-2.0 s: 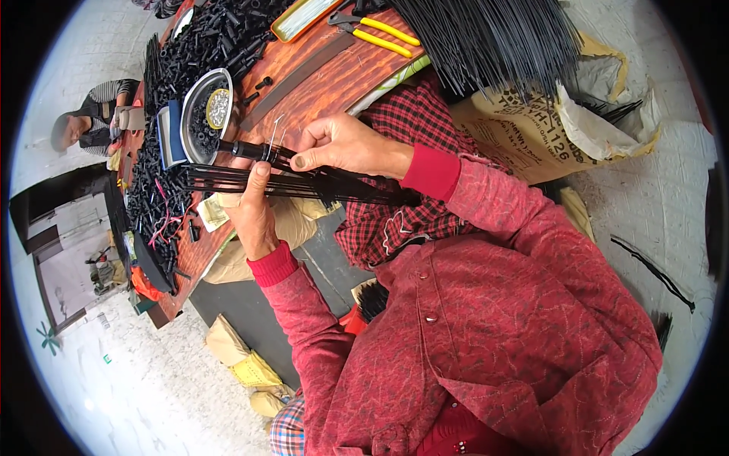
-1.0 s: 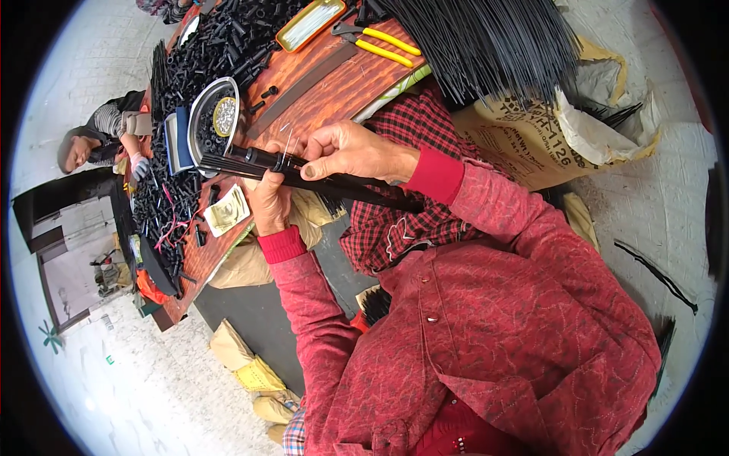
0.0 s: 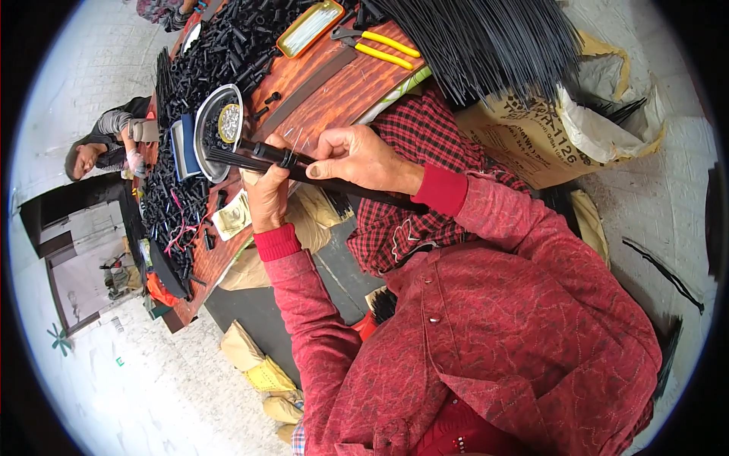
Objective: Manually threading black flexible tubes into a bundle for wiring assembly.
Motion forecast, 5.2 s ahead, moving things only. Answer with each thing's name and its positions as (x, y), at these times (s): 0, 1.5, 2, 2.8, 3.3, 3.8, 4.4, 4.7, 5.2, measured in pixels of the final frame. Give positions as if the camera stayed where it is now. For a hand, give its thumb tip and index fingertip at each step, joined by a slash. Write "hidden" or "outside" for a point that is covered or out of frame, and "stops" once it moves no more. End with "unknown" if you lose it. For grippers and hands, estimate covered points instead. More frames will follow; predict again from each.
left hand: (286, 167)/(272, 146) (283, 160)/(273, 146) (279, 155)/(269, 138) (284, 147)/(274, 134) (283, 151)/(267, 136) (285, 155)/(271, 141) (285, 151)/(274, 146) (288, 153)/(277, 149) (290, 169)/(280, 156)
right hand: (312, 175)/(323, 171) (307, 164)/(317, 166) (303, 158)/(313, 161) (308, 157)/(316, 152) (311, 157)/(315, 153) (312, 161)/(316, 157) (313, 157)/(317, 153) (314, 160)/(324, 155) (312, 171)/(316, 170)

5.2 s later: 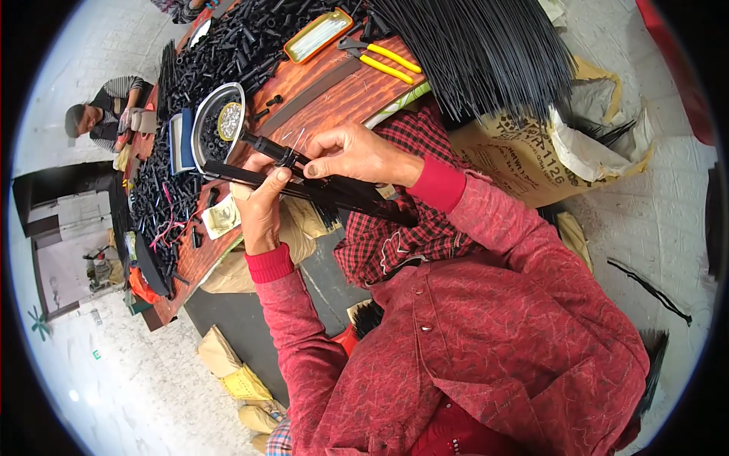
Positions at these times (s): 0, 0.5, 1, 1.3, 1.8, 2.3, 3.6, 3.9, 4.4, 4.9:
bundle of thin black rods with plastic hub and wire: (310, 190) (309, 191) (308, 186) (308, 185) (312, 183) (316, 180) (312, 201) (324, 211) (328, 203) (315, 197)
left hand: (286, 170)/(278, 157) (289, 169)/(281, 144) (288, 161)/(283, 143) (292, 159)/(285, 144) (298, 164)/(294, 145) (301, 163)/(293, 144) (299, 186)/(291, 166) (305, 197)/(294, 177) (310, 188)/(304, 162) (294, 183)/(292, 159)
right hand: (308, 174)/(311, 173) (307, 175)/(308, 170) (310, 168)/(316, 161) (308, 166)/(315, 160) (314, 160)/(313, 162) (316, 159)/(316, 161) (315, 186)/(310, 186) (324, 191)/(311, 185) (329, 184)/(321, 181) (312, 177)/(311, 181)

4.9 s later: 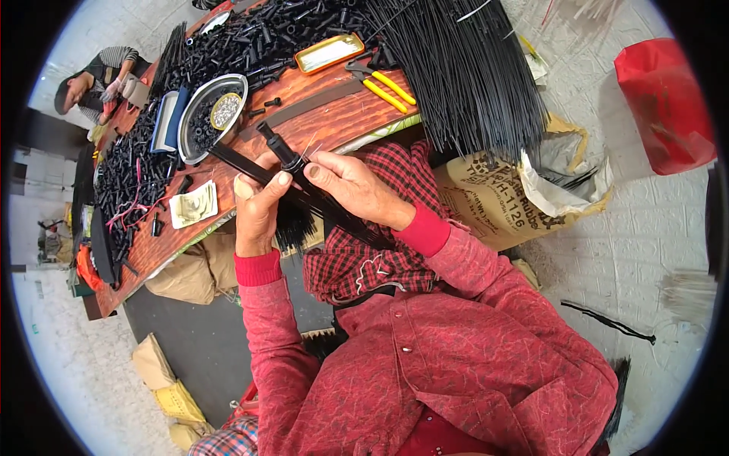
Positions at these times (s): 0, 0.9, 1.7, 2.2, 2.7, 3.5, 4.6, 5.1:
bundle of thin black rods with plastic hub and wire: (305, 194) (303, 188) (307, 188) (307, 187) (306, 187) (307, 191) (319, 175) (316, 166)
left hand: (289, 174)/(290, 153) (280, 166)/(281, 144) (291, 168)/(282, 145) (292, 165)/(282, 145) (291, 163)/(282, 146) (293, 174)/(284, 147) (312, 162)/(303, 137) (308, 140)/(292, 116)
right hand: (308, 173)/(303, 179) (310, 167)/(307, 167) (308, 168)/(311, 163) (309, 167)/(316, 161) (310, 166)/(316, 161) (309, 169)/(313, 175) (328, 166)/(328, 165) (324, 147)/(326, 147)

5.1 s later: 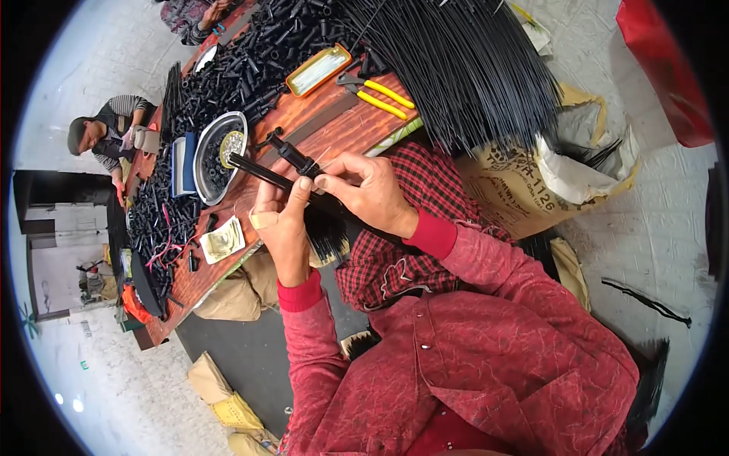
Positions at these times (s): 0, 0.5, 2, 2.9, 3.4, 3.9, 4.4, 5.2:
bundle of thin black rods with plastic hub and wire: (319, 201) (315, 211) (318, 204) (321, 206) (321, 207) (321, 210) (320, 212) (314, 219)
left hand: (305, 179)/(286, 157) (296, 191)/(288, 177) (297, 187)/(289, 166) (302, 185)/(288, 163) (299, 187)/(287, 164) (305, 188)/(292, 166) (298, 195)/(284, 170) (301, 202)/(286, 174)
right hand: (323, 181)/(326, 179) (315, 196)/(314, 190) (320, 186)/(319, 184) (321, 185)/(321, 182) (316, 184)/(318, 181) (321, 185)/(323, 183) (314, 192)/(315, 187) (313, 207)/(319, 201)

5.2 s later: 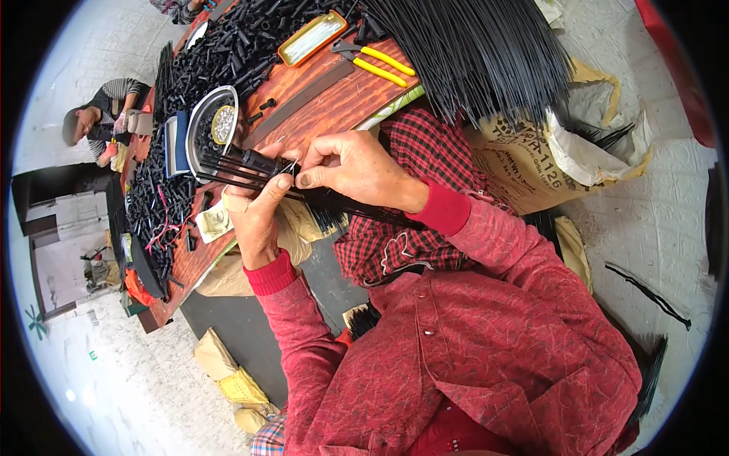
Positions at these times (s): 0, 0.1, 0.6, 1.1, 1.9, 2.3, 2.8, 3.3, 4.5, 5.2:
bundle of thin black rods with plastic hub and wire: (305, 193) (305, 194) (303, 196) (308, 194) (313, 178) (313, 185) stops
left hand: (290, 176)/(274, 147) (290, 177)/(274, 148) (290, 174)/(272, 147) (298, 162)/(278, 141) (305, 157)/(283, 135) (305, 161)/(284, 139) (302, 164)/(282, 142) (298, 169)/(276, 148) (300, 161)/(281, 144) (301, 164)/(281, 144)
right hand: (305, 180)/(311, 174) (304, 181)/(311, 175) (302, 182)/(311, 174) (310, 174)/(320, 164) (300, 145)/(317, 141) (321, 169)/(319, 154) (320, 170)/(322, 165) (314, 174)/(321, 169) (307, 152)/(319, 136) (297, 150)/(314, 138)

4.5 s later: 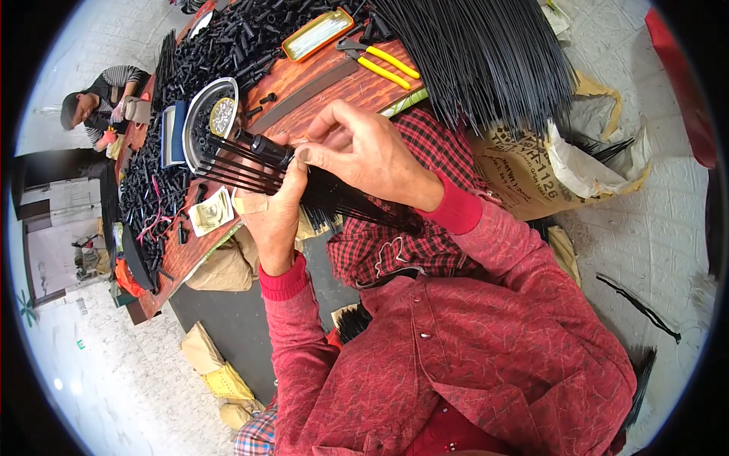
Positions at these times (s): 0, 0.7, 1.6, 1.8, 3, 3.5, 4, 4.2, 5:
bundle of thin black rods with plastic hub and wire: (312, 186) (310, 183) (296, 191) (293, 189) (301, 187) (307, 181) (312, 174) (310, 177) (333, 166)
left hand: (301, 157)/(282, 139) (302, 161)/(282, 138) (282, 175)/(262, 148) (282, 176)/(260, 150) (291, 172)/(269, 147) (294, 164)/(269, 138) (282, 149)/(274, 134) (285, 148)/(275, 133) (298, 163)/(294, 125)
right hand: (309, 149)/(321, 133) (298, 146)/(316, 134) (301, 192)/(302, 164) (293, 191)/(297, 162) (308, 176)/(312, 160) (310, 162)/(311, 154) (315, 150)/(314, 139) (313, 156)/(313, 142) (331, 142)/(326, 132)

